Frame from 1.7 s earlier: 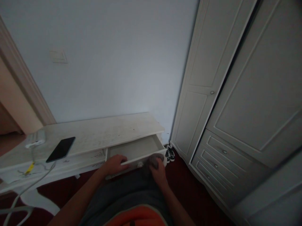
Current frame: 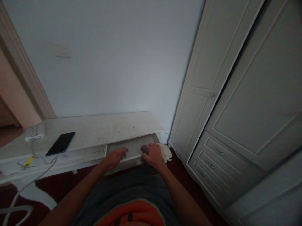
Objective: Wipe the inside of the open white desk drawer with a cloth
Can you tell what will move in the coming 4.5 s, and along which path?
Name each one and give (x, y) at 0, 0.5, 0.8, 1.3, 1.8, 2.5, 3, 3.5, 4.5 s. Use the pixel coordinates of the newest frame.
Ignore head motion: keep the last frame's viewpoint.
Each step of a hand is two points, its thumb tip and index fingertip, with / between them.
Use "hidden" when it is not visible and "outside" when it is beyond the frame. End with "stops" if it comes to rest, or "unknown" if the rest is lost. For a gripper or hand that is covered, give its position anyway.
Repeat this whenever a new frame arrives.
gray and beige cloth: (156, 154) (143, 160) (154, 155) (129, 164) (132, 167) (135, 176) (133, 176) (122, 180) (117, 180)
white desk drawer: (133, 152) (133, 152) (133, 152) (133, 152) (135, 151) (135, 157) stops
left hand: (125, 150)/(128, 152) (124, 150)/(126, 157) (125, 149)/(127, 157) (124, 155)/(125, 145) (142, 168)/(139, 156) (144, 175)/(141, 169) (137, 175)/(140, 165) (116, 182)/(122, 170) (116, 184)/(117, 174)
right hand: (143, 153)/(145, 151) (133, 158)/(136, 154) (143, 153)/(145, 150) (129, 158)/(134, 151) (140, 160)/(146, 154) (147, 163)/(154, 161) (146, 163)/(152, 164) (150, 159)/(152, 164) (151, 159)/(152, 163)

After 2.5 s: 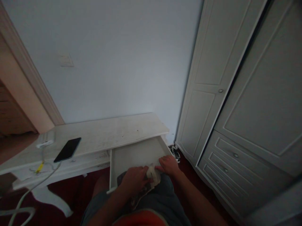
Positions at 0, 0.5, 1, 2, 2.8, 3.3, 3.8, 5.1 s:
gray and beige cloth: (140, 181) (139, 181) (128, 185) (122, 185) (124, 185) (113, 169) (109, 178) (147, 179)
left hand: (150, 180)/(147, 173) (143, 179)/(145, 168) (121, 187)/(127, 174) (121, 190)/(122, 178) (118, 185)/(125, 176) (113, 155)/(113, 157) (107, 166)/(111, 161) (150, 181)/(149, 171)
right hand: (153, 166)/(160, 164) (152, 166)/(158, 167) (155, 162)/(158, 167) (157, 162)/(158, 167) stops

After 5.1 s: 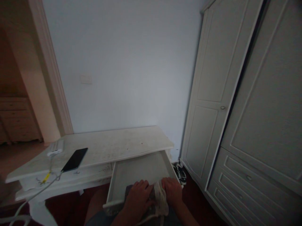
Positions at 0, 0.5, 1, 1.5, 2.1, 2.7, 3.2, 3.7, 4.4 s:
gray and beige cloth: (151, 201) (127, 207) (142, 203) (137, 206) (131, 205) (143, 205) (114, 180) (86, 196) (154, 197)
left hand: (155, 204)/(153, 191) (119, 208)/(129, 194) (141, 203)/(144, 192) (138, 203)/(140, 193) (127, 211)/(131, 189) (141, 202)/(143, 192) (114, 170)/(113, 170) (83, 189)/(86, 181) (161, 196)/(155, 189)

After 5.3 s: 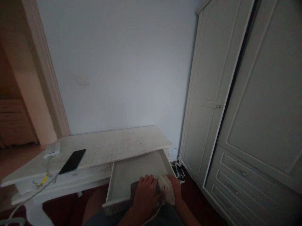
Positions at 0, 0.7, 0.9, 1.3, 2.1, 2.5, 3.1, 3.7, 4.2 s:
gray and beige cloth: (156, 193) (113, 180) (108, 192) (111, 185) (137, 205) (143, 205) (126, 177) (132, 180) (144, 180)
left hand: (159, 195)/(157, 184) (119, 170)/(116, 168) (115, 180)/(110, 182) (117, 173)/(112, 176) (140, 196)/(138, 182) (145, 195)/(145, 191) (120, 171)/(118, 175) (127, 181)/(126, 168) (149, 194)/(153, 177)
right hand: (165, 179)/(162, 180) (162, 178)/(162, 184) (162, 178)/(162, 183) (162, 178)/(162, 184) (161, 178)/(162, 185) (161, 179)/(161, 185) (120, 212)/(125, 194) (127, 222)/(131, 180) (156, 180)/(147, 174)

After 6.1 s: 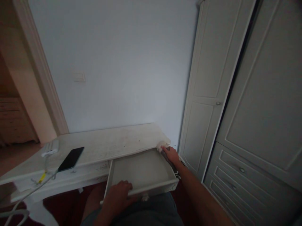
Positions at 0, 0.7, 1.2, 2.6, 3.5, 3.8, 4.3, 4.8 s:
gray and beige cloth: hidden (164, 152) (181, 180) (123, 189) (135, 183) (127, 183) (149, 179) (133, 184)
left hand: (135, 197)/(131, 192) (134, 196)/(131, 192) (134, 197)/(130, 192) (116, 189)/(123, 178) (119, 180)/(121, 170) stops

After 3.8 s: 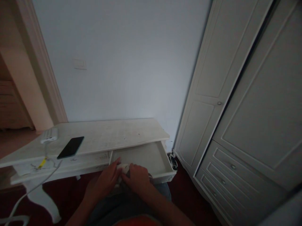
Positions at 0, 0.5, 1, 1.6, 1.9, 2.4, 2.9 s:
gray and beige cloth: (127, 172) (148, 169) (133, 173) (142, 174) (135, 181) (131, 181) (129, 182)
right hand: (122, 174)/(130, 171) (145, 166)/(151, 166) (131, 172)/(137, 168) (139, 167)/(144, 166) (124, 171)/(131, 169) (122, 171)/(129, 169) (117, 172)/(123, 170)

